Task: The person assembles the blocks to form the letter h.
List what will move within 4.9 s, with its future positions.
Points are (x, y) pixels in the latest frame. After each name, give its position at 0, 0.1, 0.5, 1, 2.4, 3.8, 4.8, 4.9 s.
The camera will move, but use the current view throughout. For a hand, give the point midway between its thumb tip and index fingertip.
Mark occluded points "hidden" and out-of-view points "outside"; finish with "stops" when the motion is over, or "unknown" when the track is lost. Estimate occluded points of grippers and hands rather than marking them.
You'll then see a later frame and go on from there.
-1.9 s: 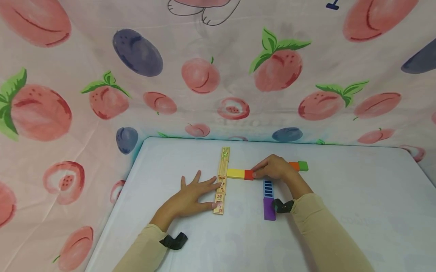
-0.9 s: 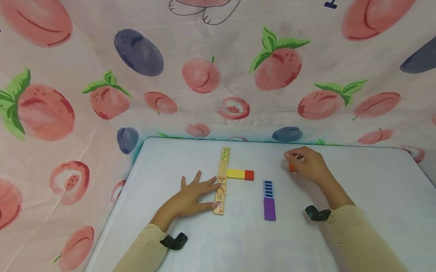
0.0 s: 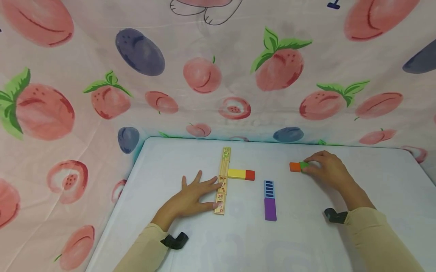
small green square block: (305, 166) (305, 166) (306, 166) (291, 162) (259, 174) stops
right hand: (304, 166) (304, 167) (306, 167) (292, 164) (259, 176) (263, 172) stops

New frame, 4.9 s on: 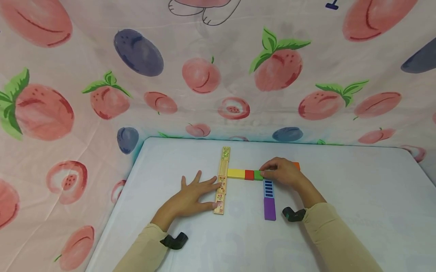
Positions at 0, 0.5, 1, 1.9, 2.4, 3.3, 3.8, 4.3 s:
small orange square block: (296, 165) (296, 165) (296, 165) (296, 165) (296, 165) (294, 166) (284, 170) (276, 171)
right hand: (262, 172) (262, 173) (262, 170) (282, 159) (295, 159) (295, 166) (287, 168) (278, 169)

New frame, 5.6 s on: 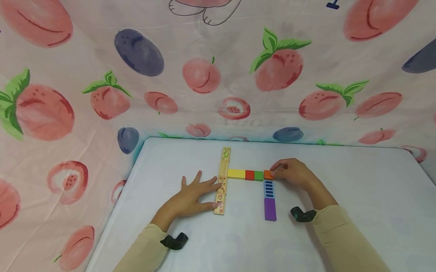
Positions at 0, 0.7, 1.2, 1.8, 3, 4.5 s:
right hand: (272, 172) (271, 174) (271, 174) (272, 176) (277, 201) (276, 206)

